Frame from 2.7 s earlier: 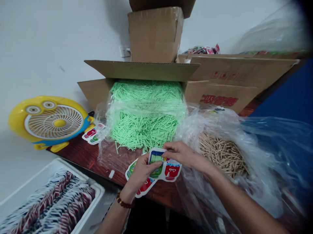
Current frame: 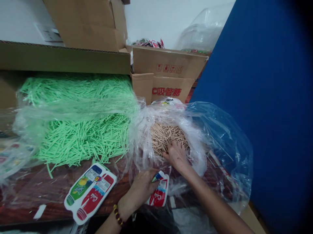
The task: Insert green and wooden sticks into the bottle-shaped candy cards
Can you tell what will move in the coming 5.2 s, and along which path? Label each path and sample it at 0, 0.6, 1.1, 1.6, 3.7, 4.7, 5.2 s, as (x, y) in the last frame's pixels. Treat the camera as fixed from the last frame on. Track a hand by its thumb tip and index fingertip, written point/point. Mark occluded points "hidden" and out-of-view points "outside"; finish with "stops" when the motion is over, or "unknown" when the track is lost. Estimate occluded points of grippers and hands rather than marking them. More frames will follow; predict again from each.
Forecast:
bottle-shaped candy card: (157, 190) (156, 190) (156, 188) (155, 191) (153, 198) (154, 198) (157, 201)
bunch of wooden sticks: hidden hidden (177, 148) (181, 143) (176, 154) (187, 168) (190, 169)
left hand: (158, 181)/(163, 176) (156, 182)/(161, 182) (157, 181)/(160, 181) (155, 184)/(159, 183) (155, 189)/(153, 193) (156, 190)/(155, 194) (160, 192)/(158, 198)
right hand: (165, 152)/(169, 149) (169, 151)/(170, 150) (175, 148)/(175, 151) (178, 142)/(177, 143) (177, 152)/(174, 152) (187, 168)/(185, 167) (188, 169)/(186, 167)

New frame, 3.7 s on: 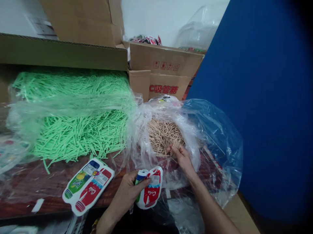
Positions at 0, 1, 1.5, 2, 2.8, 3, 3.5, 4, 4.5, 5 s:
bottle-shaped candy card: (149, 188) (151, 188) (154, 190) (157, 191) (156, 190) (156, 190) (160, 192) (161, 194) (158, 183) (157, 175)
bunch of wooden sticks: (173, 148) (182, 161) (185, 162) (181, 164) (180, 162) (181, 163) (190, 159) (175, 160) (173, 158) (165, 167)
left hand: (151, 179)/(150, 183) (152, 180)/(151, 184) (157, 182)/(155, 188) (160, 181)/(158, 186) (159, 181)/(157, 185) (159, 181)/(156, 187) (163, 182)/(162, 185) (164, 184)/(162, 186) (161, 175)/(162, 173) (159, 163)/(159, 164)
right hand: (173, 146)/(171, 147) (182, 161)/(180, 160) (184, 162)/(181, 160) (181, 165)/(177, 166) (180, 164)/(176, 160) (179, 163)/(175, 163) (191, 157)/(190, 154) (175, 158)/(172, 155) (169, 161)/(165, 158) (167, 155)/(158, 148)

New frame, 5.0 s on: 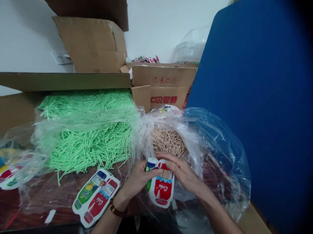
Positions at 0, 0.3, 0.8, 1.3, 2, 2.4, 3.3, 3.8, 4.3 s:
bottle-shaped candy card: (160, 182) (156, 175) (154, 173) (153, 173) (200, 170) (226, 160) (222, 163) (216, 164) (206, 165)
bunch of wooden sticks: (166, 174) (161, 166) (159, 166) (158, 166) (211, 170) (235, 162) (230, 166) hidden hidden
left hand: (162, 171)/(162, 172) (157, 166)/(155, 165) (155, 168)/(152, 166) (156, 168)/(154, 167) (166, 179)/(168, 171) (164, 181)/(166, 176) (154, 183)/(157, 178) (129, 192)/(133, 188) (90, 184)/(90, 180)
right hand: (168, 162)/(159, 156) (160, 172)/(158, 163) (156, 173)/(155, 166) (158, 172)/(157, 167) (205, 174)/(205, 169) (227, 163)/(229, 160) (222, 169)/(225, 168) unknown

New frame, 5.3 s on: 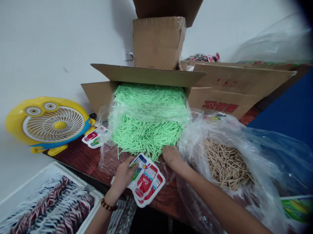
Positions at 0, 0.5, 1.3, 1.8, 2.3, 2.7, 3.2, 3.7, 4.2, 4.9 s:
bottle-shaped candy card: (142, 175) (141, 175) (144, 183) (144, 191) (144, 191) (144, 191) (156, 201) (158, 211) (165, 211) (165, 189)
bunch of green sticks: hidden (165, 150) (162, 150) (164, 151) (165, 154) (166, 156) (166, 165) (164, 163) (171, 168) (160, 178)
left hand: (137, 164)/(138, 164) (136, 165)/(136, 166) (138, 170)/(138, 168) (139, 173)/(139, 174) (139, 174)/(139, 174) (139, 174)/(139, 173) (153, 178)/(151, 181) (153, 182)/(150, 191) (156, 182)/(153, 192) (157, 175)/(158, 174)
right hand: (165, 152)/(163, 152) (165, 150)/(164, 152) (161, 149)/(159, 150) (159, 144)/(161, 146) unknown

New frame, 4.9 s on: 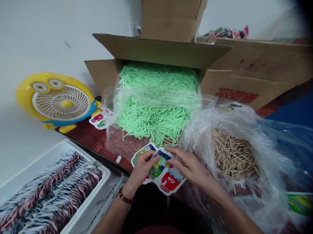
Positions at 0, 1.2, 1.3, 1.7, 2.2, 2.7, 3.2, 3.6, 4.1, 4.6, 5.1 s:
bottle-shaped candy card: (167, 171) (164, 170) (164, 171) (168, 176) (158, 179) (164, 181) (167, 182) (167, 182) (167, 172) (175, 185) (200, 204)
bunch of green sticks: (162, 161) (157, 160) (157, 160) (159, 162) (151, 165) (156, 166) (159, 166) (160, 165) (157, 164) hidden hidden
single green stick: hidden hidden hidden hidden hidden (170, 135) (166, 147) (161, 155) hidden hidden hidden
left hand: (160, 157)/(161, 157) (161, 167)/(161, 162) (161, 167)/(161, 163) (162, 169)/(163, 167) (153, 171)/(155, 171) (157, 173)/(159, 172) (162, 173)/(164, 170) (163, 173)/(164, 169) (164, 171)/(164, 164) (180, 176)/(177, 172) (202, 192)/(198, 195)
right hand: (169, 161)/(162, 147) (165, 159)/(165, 160) (166, 159)/(166, 160) (171, 151)/(171, 155) (164, 144)/(162, 146) (170, 138)/(167, 132) (168, 145)/(170, 142) (166, 150)/(164, 153) (171, 158)/(168, 156) (179, 169)/(180, 172) (208, 188)/(207, 191)

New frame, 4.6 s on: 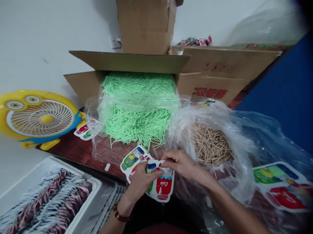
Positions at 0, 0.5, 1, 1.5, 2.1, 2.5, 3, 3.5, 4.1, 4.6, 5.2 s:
bottle-shaped candy card: (159, 180) (181, 192) (191, 198) (186, 192) (183, 190) (183, 192) (182, 191) (180, 193) (181, 194) (183, 194) (218, 183)
bunch of wooden sticks: hidden hidden hidden hidden (218, 144) (210, 154) (210, 153) (215, 159) (220, 167) stops
left hand: (163, 171)/(161, 169) (183, 182)/(181, 185) (195, 187)/(192, 191) (188, 182)/(186, 188) (185, 180)/(183, 186) (186, 181)/(184, 186) (184, 180)/(183, 186) (182, 183)/(180, 187) (185, 184)/(182, 188) (187, 185)/(184, 187) (222, 182)/(223, 184)
right hand: (162, 164)/(163, 167) (186, 176)/(187, 180) (221, 152)/(216, 153) (210, 151)/(205, 148) (216, 145)/(212, 148) (210, 154)/(208, 153) (210, 152)/(206, 152) unknown

